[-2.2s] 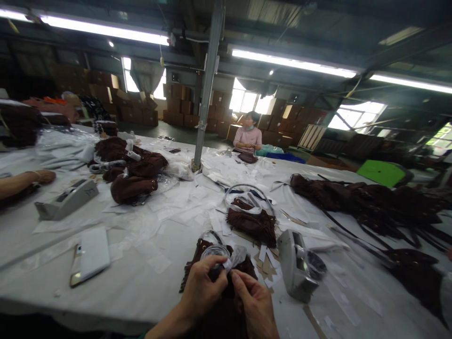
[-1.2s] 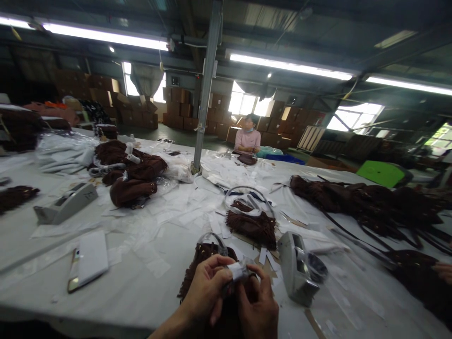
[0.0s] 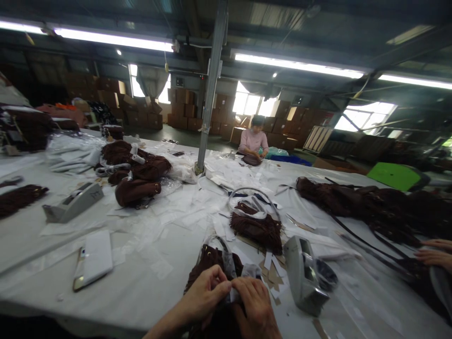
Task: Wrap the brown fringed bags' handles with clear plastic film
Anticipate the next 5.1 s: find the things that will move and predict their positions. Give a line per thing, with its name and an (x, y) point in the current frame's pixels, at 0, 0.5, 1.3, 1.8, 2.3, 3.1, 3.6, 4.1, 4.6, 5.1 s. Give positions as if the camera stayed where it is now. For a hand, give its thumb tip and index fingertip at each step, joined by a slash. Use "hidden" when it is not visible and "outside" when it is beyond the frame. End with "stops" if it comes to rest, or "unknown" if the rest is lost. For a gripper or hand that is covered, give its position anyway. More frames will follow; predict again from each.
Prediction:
brown fringed bag with film-wrapped straps: (219, 298) (217, 300) (225, 313) (220, 305) (221, 298) (220, 296) (226, 285) (221, 284) (217, 293) (227, 306)
left hand: (232, 279)/(225, 284) (230, 308)/(232, 293) (226, 267)/(232, 261) (218, 269)/(210, 269) (222, 264)/(219, 256) (210, 233)/(213, 243) (216, 245)/(215, 257) (206, 233)/(207, 242) (192, 231)/(193, 235) (171, 244)/(169, 244)
right hand: (239, 295)/(230, 281) (237, 295)/(231, 281) (269, 278)/(265, 267) (274, 278)/(269, 270) (263, 277)/(261, 270) (256, 245)/(260, 240) (238, 256)/(235, 255) (238, 244)/(238, 258) (213, 327)/(217, 303) (253, 306)/(252, 292)

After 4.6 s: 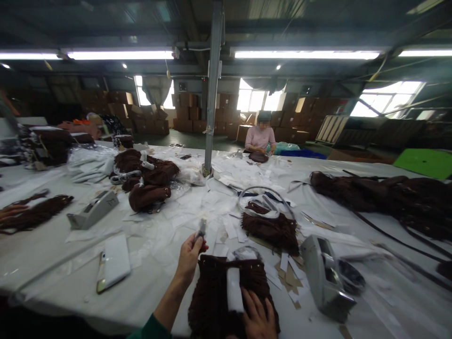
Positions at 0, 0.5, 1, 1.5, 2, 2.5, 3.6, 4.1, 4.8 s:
brown fringed bag with film-wrapped straps: (232, 299) (242, 313) outside outside outside outside (212, 252) (210, 249) (212, 242)
left hand: (202, 236)/(204, 239) (182, 250)/(180, 250) (222, 313)/(223, 315) (193, 318)/(192, 301) (217, 298)/(219, 291) (203, 290)/(205, 271) (208, 225)/(207, 230) (212, 240)/(212, 233) (206, 227)/(210, 233)
right hand: (230, 335)/(233, 310) (271, 313)/(268, 298) outside/(240, 309) outside/(274, 322) outside/(241, 324) (227, 227)/(236, 233) (224, 203)/(228, 205) (215, 210)/(211, 220) (205, 215)/(203, 215)

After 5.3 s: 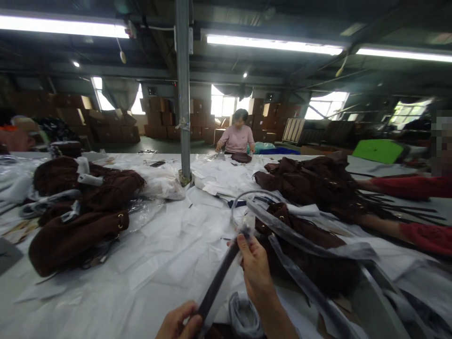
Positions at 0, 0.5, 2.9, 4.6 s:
brown fringed bag with film-wrapped straps: (225, 332) (225, 335) outside (227, 330)
left hand: (202, 315)/(200, 328) (192, 291)/(196, 276) (199, 258)/(189, 283) (209, 263)/(209, 262)
right hand: (239, 232)/(235, 231) (247, 232)/(241, 243) (199, 269)/(193, 264) unknown

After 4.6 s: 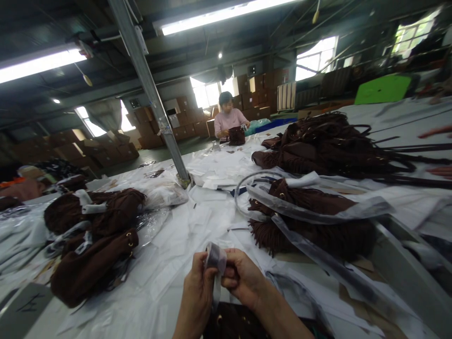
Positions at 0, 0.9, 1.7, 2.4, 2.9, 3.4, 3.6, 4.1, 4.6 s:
brown fringed bag with film-wrapped straps: (239, 324) (235, 327) (237, 329) (235, 330) outside outside (204, 335) outside outside
left hand: (210, 262)/(212, 261) (208, 262)/(203, 276) (217, 263)/(218, 263) (217, 266)/(218, 264) (211, 261)/(213, 268) (197, 254)/(205, 260) (183, 250)/(193, 260) (179, 251)/(190, 261) (168, 260)/(186, 266)

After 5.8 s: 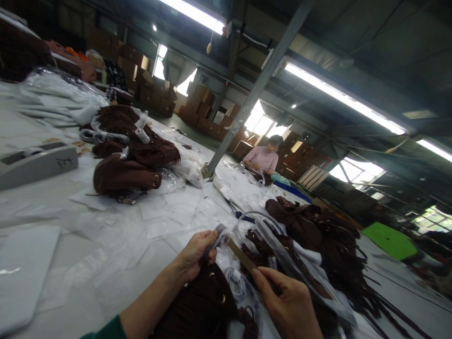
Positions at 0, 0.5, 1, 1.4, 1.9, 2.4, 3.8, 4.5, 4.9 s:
brown fringed bag with film-wrapped straps: (199, 307) (201, 304) (202, 305) (202, 306) (200, 305) (201, 301) (212, 303) (201, 305) (201, 305)
brown and white cardboard strip: (242, 256) (230, 256) (235, 253) (235, 253) (228, 261) hidden (232, 269) (223, 253) (222, 249)
left hand: (220, 229)/(219, 241) (221, 229)/(218, 241) (224, 233)/(220, 243) (228, 236)/(222, 244) (230, 239)/(221, 245) (229, 250)/(224, 252) (233, 252)/(227, 248) (232, 259)/(229, 265) (230, 251)/(220, 259)
right hand: (251, 269)/(247, 274) (241, 270)/(235, 267) (240, 258)/(233, 250) (235, 256)/(233, 249) (228, 245)/(225, 250) (228, 255)/(222, 253) (232, 262)/(228, 263) (227, 264)/(225, 268) (233, 268)/(237, 263)

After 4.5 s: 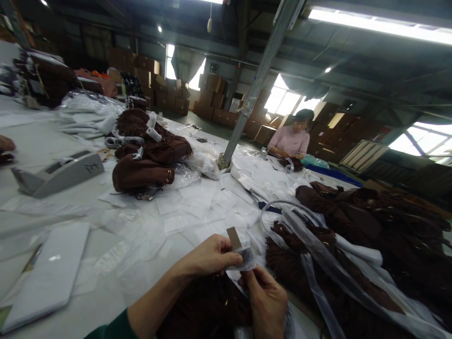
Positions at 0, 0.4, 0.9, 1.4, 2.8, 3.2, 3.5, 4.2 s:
brown fringed bag with film-wrapped straps: (210, 309) (210, 309) (208, 313) (209, 320) (214, 327) (215, 326) (217, 330) (213, 325)
brown and white cardboard strip: (239, 250) (235, 245) (237, 256) (242, 261) (248, 273) (245, 269) (243, 273) (248, 272)
left hand: (246, 259)/(244, 265) (244, 249)/(233, 257) (242, 268)/(237, 273) (243, 274)/(235, 278) (245, 292)/(242, 290) (242, 283)/(249, 285) (245, 284)/(244, 289) (251, 263)/(247, 273)
right hand: (243, 264)/(242, 267) (250, 268)/(256, 262) (251, 271)/(246, 262) (249, 266)/(247, 260) (247, 285)/(247, 284) (251, 284)/(259, 248) (249, 272)/(244, 268) (258, 280)/(249, 269)

